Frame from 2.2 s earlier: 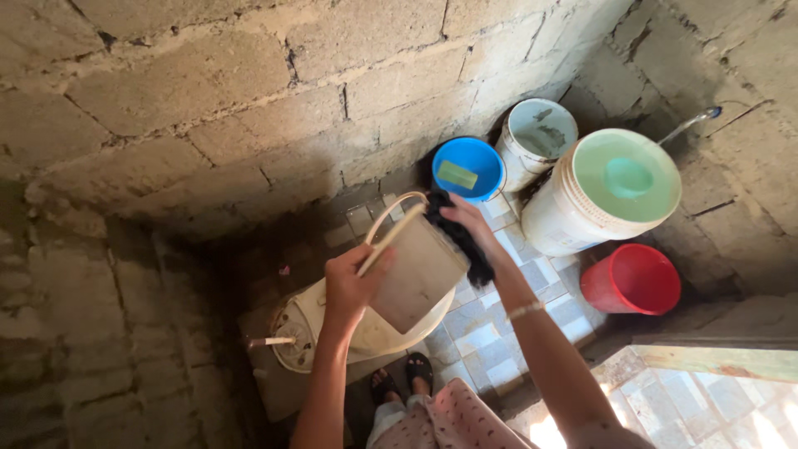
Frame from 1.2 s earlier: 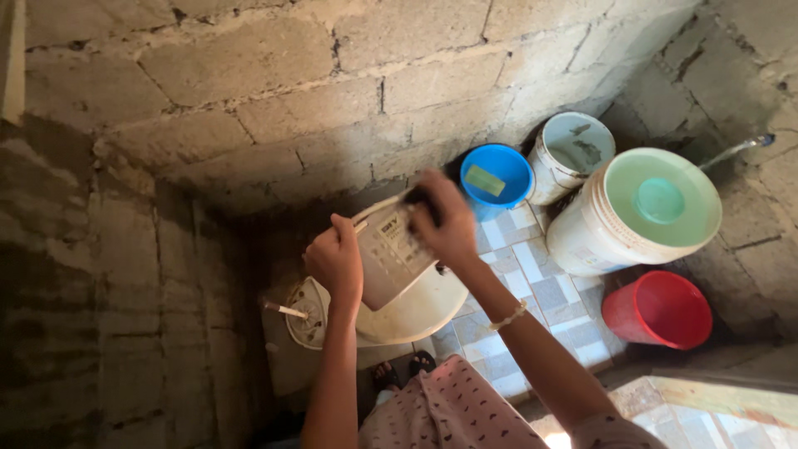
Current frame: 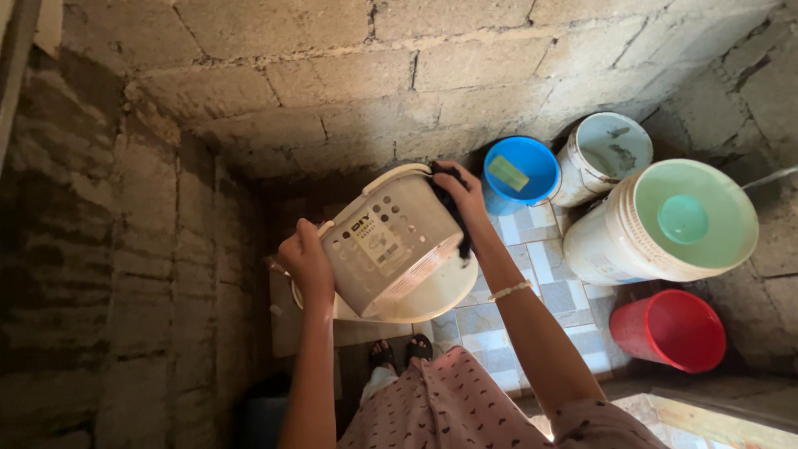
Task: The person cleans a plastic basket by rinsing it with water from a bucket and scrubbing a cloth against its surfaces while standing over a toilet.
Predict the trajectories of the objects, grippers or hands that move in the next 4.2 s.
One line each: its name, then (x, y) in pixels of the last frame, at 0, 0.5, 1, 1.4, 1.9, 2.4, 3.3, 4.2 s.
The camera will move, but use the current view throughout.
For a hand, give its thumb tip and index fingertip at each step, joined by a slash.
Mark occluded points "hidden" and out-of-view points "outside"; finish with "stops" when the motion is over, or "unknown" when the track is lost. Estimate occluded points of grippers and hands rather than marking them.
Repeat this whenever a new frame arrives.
beige perforated plastic basket: (389, 241) (404, 233) (393, 244) (392, 257) (391, 254) stops
black scrubbing cloth: (449, 193) (444, 162) (409, 170) (419, 186) (419, 202) (416, 203) (429, 226) (408, 239)
left hand: (304, 219)/(323, 242) (333, 198)/(345, 223) (352, 172)/(351, 205) (363, 192)/(365, 222) (357, 195)/(366, 217) (362, 192)/(368, 218) (378, 187)/(383, 211) (365, 187)/(376, 212)
right hand: (439, 172)/(434, 170) (434, 130)/(435, 147) (398, 158)/(404, 153) (396, 180)/(413, 185) (405, 192)/(419, 190) (405, 190)/(419, 187) (431, 197)/(437, 197) (417, 220)/(423, 219)

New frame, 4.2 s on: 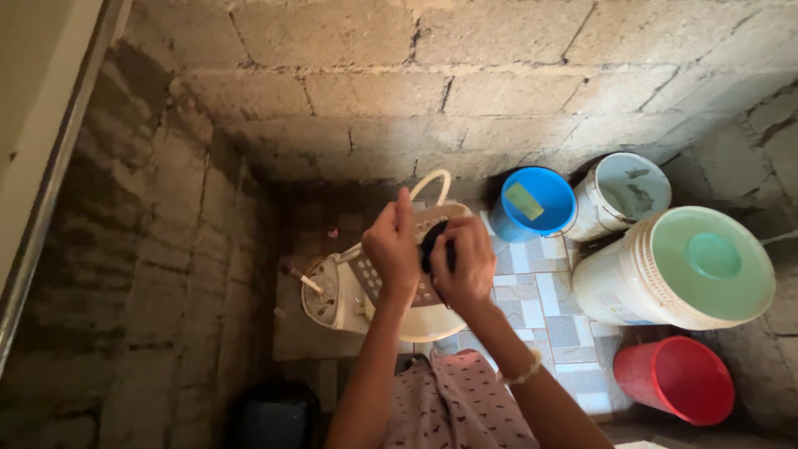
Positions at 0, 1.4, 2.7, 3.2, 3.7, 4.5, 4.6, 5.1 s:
beige perforated plastic basket: (421, 256) (423, 271) (436, 274) (430, 260) (424, 269) (417, 280) (413, 288) (432, 266)
black scrubbing cloth: (438, 247) (443, 251) (477, 230) (443, 221) (458, 232) (440, 258) (428, 275) (497, 234)
left hand: (404, 191)/(408, 217) (429, 227)/(410, 236) (429, 236)/(408, 243) (420, 228)/(402, 242) (416, 232)/(397, 244) (404, 235)/(386, 256) (403, 237)/(384, 258) (354, 219)/(373, 227)
right hand: (449, 230)/(455, 229) (436, 231)/(447, 233) (465, 213)/(473, 228) (439, 208)/(447, 218) (449, 221)/(457, 231) (430, 244)/(442, 248) (424, 255)/(433, 256) (498, 208)/(493, 214)

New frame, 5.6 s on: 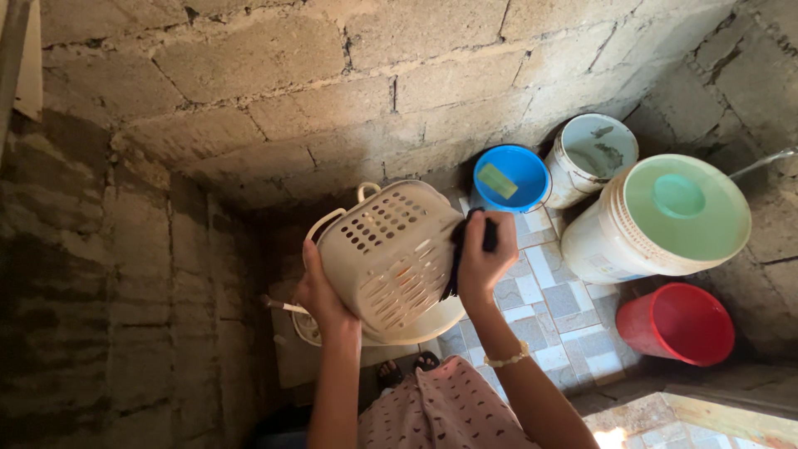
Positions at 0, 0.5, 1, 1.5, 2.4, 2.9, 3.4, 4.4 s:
beige perforated plastic basket: (389, 256) (392, 231) (422, 252) (416, 271) (431, 223) (439, 232) (431, 226) (432, 233)
black scrubbing cloth: (464, 244) (453, 206) (473, 171) (450, 192) (406, 230) (411, 244) (406, 241) (413, 280)
left hand: (309, 247)/(331, 243) (332, 238)/(356, 245) (340, 239)/(362, 251) (350, 203)/(370, 224) (399, 239)/(387, 213) (401, 257)/(397, 241) (398, 249)/(380, 221) (395, 252)/(378, 219)
right hand: (471, 216)/(472, 220) (454, 183)/(456, 197) (479, 134)/(468, 152) (486, 306)/(445, 262) (410, 226)/(421, 210) (406, 212)/(410, 200) (405, 221)/(408, 205) (398, 231)/(394, 219)

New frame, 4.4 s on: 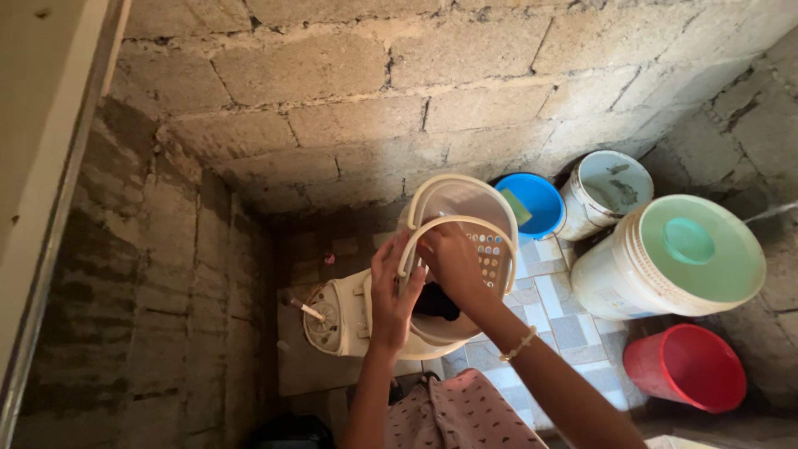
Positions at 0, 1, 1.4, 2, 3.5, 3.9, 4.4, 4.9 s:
beige perforated plastic basket: (459, 256) (423, 242) (399, 240) (372, 245) (432, 261) (432, 259) (447, 255) (459, 251)
black scrubbing cloth: (435, 299) (406, 289) (392, 290) (380, 289) (417, 302) (413, 298) (424, 295) (431, 290)
left hand: (421, 270)/(406, 235) (379, 243)/(372, 226) (359, 248)/(350, 229) (342, 281)/(333, 255) (395, 288)/(389, 250) (397, 291)/(379, 242) (413, 279)/(394, 235) (420, 269)/(404, 228)
right hand: (421, 249)/(419, 237) (392, 235)/(385, 224) (375, 240)/(365, 230) (356, 254)/(348, 245) (400, 262)/(397, 255) (397, 260)/(396, 247) (412, 254)/(410, 248) (414, 248)/(418, 234)

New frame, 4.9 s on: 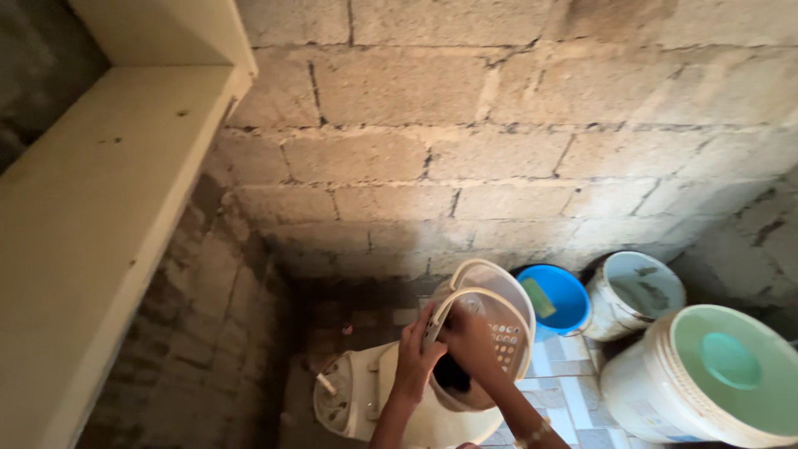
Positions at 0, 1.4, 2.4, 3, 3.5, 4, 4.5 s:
beige perforated plastic basket: (480, 334) (486, 335) (483, 357) (483, 380) (484, 355) (491, 343) (507, 368)
black scrubbing cloth: (450, 372) (458, 356) (441, 390) (450, 433) (442, 355) (527, 318) (475, 415)
small orange soap piece: hidden hidden (454, 343) (465, 368) (466, 326) (476, 317) (488, 345)
left hand: (441, 348)/(428, 306) (447, 366)/(437, 316) (440, 367)/(441, 329) (435, 372)/(436, 338) (431, 357)/(435, 321) (425, 356)/(431, 327) (458, 357)/(454, 320)
right hand: (437, 326)/(441, 313) (458, 310)/(461, 304) (433, 395)/(434, 384) (431, 408)/(442, 413) (443, 360)/(436, 341) (493, 356)/(490, 345) (463, 387)/(460, 379)

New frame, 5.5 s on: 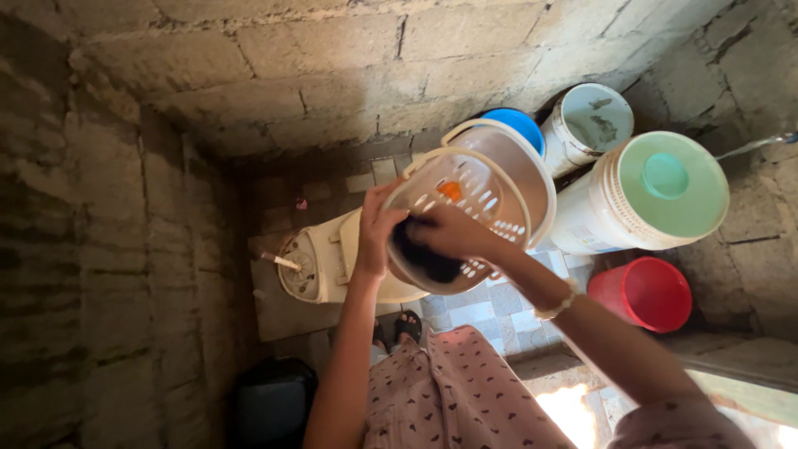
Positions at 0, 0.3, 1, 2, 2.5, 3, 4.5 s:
beige perforated plastic basket: (469, 207) (455, 217) (457, 205) (449, 211) (447, 215) (444, 226) (448, 223)
black scrubbing cloth: (426, 254) (408, 257) (398, 240) (400, 245) (413, 207) (447, 207) (406, 247)
small orange soap piece: (450, 190) (434, 196) (433, 183) (447, 197) hidden hidden (443, 196)
left hand: (402, 214)/(405, 184) (401, 215)/(405, 187) (394, 216)/(399, 181) (393, 220)/(396, 208) (398, 243)/(386, 219) (402, 258)/(380, 208) (404, 265)/(394, 237)
right hand: (414, 238)/(406, 231) (403, 253)/(397, 239) (400, 225)/(392, 207) (396, 262)/(397, 241) (422, 180)/(426, 176) (433, 227)/(434, 217) (397, 237)/(397, 227)

